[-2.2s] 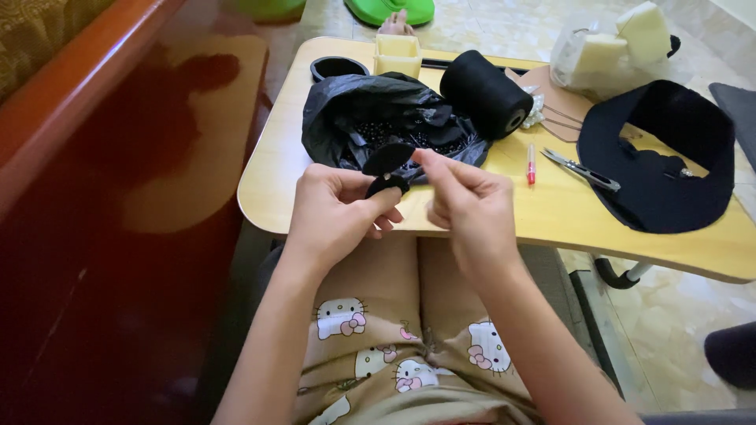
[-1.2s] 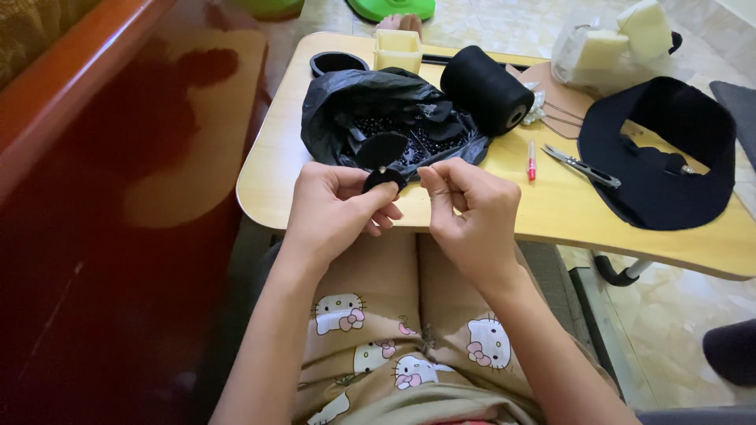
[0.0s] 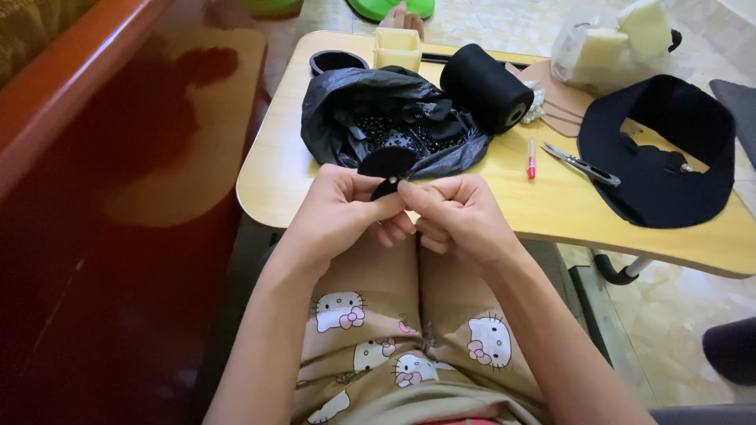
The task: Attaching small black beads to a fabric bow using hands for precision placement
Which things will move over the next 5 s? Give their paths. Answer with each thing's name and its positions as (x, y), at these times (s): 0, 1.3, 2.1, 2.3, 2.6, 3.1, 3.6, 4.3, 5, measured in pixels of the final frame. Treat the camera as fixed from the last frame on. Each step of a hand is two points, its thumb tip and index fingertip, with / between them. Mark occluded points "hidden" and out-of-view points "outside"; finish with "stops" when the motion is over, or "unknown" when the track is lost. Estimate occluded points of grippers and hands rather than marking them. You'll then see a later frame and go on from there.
black fabric bow: (389, 175) (403, 167) (410, 166) (410, 166) (411, 167) (414, 162) (400, 165) (377, 161) (295, 149)
left hand: (409, 193)/(410, 207) (408, 200)/(409, 215) (399, 195)/(398, 192) (396, 199)/(395, 195) (399, 200)/(397, 197) (402, 195)/(401, 194) (415, 194)/(413, 187) (382, 184)/(382, 184) (298, 169)/(304, 175)
right hand: (403, 186)/(450, 223) (415, 175)/(441, 224) (420, 170)/(462, 223) (422, 170)/(462, 223) (424, 168)/(467, 223) (430, 163)/(446, 220) (415, 173)/(441, 224) (443, 160)/(438, 188) (522, 139)/(505, 143)

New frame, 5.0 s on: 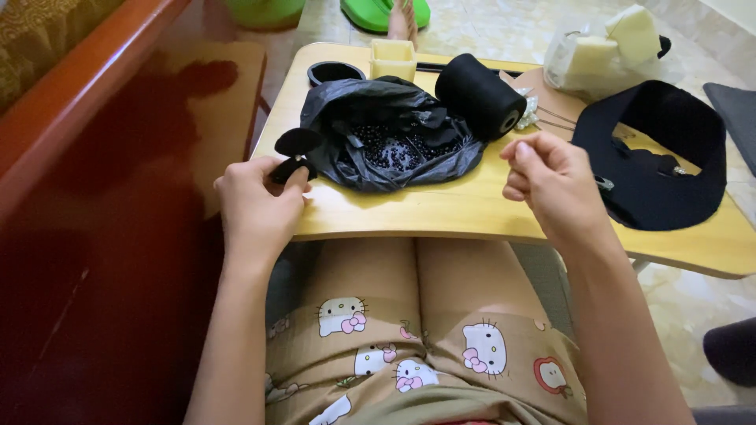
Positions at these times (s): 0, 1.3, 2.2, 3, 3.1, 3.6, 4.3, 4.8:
black fabric bow: (295, 156) hidden (288, 144) (288, 144) (299, 164) (300, 171) (284, 196) (284, 196)
left hand: (298, 175)/(304, 181) (306, 135)/(311, 114) (389, 157)/(382, 154) (402, 152)/(393, 154) (399, 150)/(390, 149) (386, 142)/(386, 138) (382, 162)/(369, 159) (383, 158)/(367, 143)
right hand: (519, 143)/(502, 148) (445, 137)/(438, 134) (436, 160)/(424, 167) (453, 151)/(441, 153) (456, 150)/(444, 151) (450, 152)/(440, 151) stops

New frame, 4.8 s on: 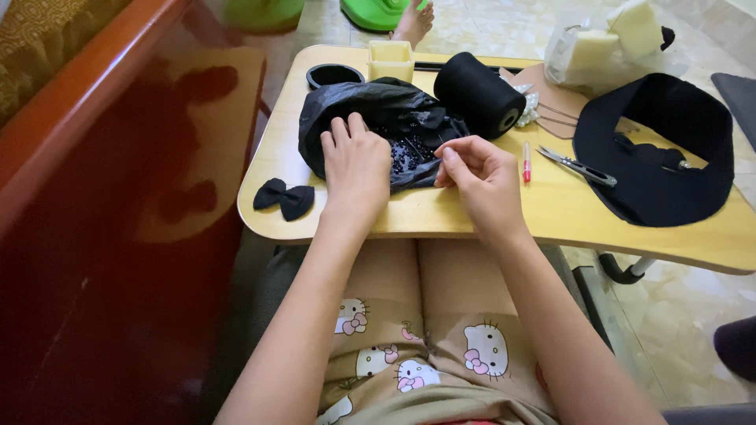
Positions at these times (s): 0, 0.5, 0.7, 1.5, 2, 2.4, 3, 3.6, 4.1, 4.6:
sewing needle: (439, 141) (428, 146) (420, 154) stops
small black beads: hidden (406, 135) (411, 136) (418, 147) (419, 148) (418, 146) (415, 146) (411, 147) (412, 148) (419, 152)
left hand: (383, 158)/(366, 144) (408, 138)/(401, 133) (405, 141)/(393, 127) (421, 151)/(413, 139) (418, 152)/(413, 137) (417, 150)/(411, 135) (414, 149)/(410, 135) (410, 153)/(408, 136) (409, 150)/(406, 133) (418, 157)/(413, 137)
right hand: (449, 152)/(437, 151) (440, 152)/(430, 147) (433, 161)/(423, 155) (427, 167)/(417, 157) stops

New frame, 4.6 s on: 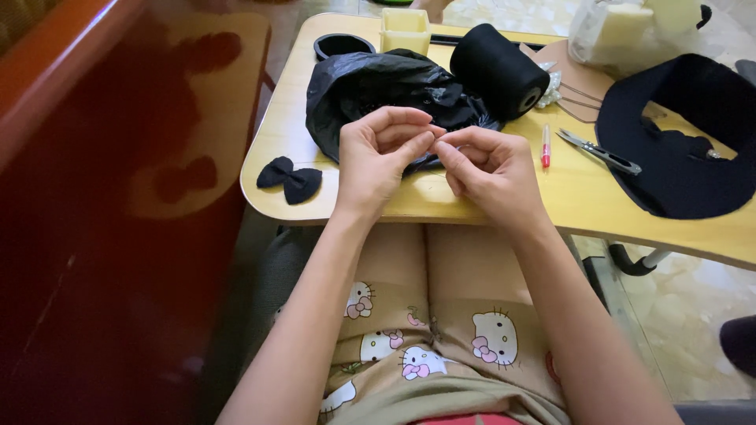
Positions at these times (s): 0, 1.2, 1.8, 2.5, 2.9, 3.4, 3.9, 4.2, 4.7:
sewing needle: (435, 138) (431, 141) (431, 140) (430, 141) (450, 116) stops
left hand: (431, 138)/(427, 116) (419, 124)/(419, 111) (419, 123)/(421, 112) (423, 125)/(422, 114) (385, 103)/(388, 103) (416, 150)/(406, 143) (399, 141)/(395, 130) (414, 140)/(409, 131) (406, 134)/(410, 127)
right hand: (441, 148)/(430, 143) (439, 150)/(431, 151) (438, 150)/(431, 150) (439, 151)/(431, 151) (455, 128)/(448, 122) (459, 131)/(450, 132) stops

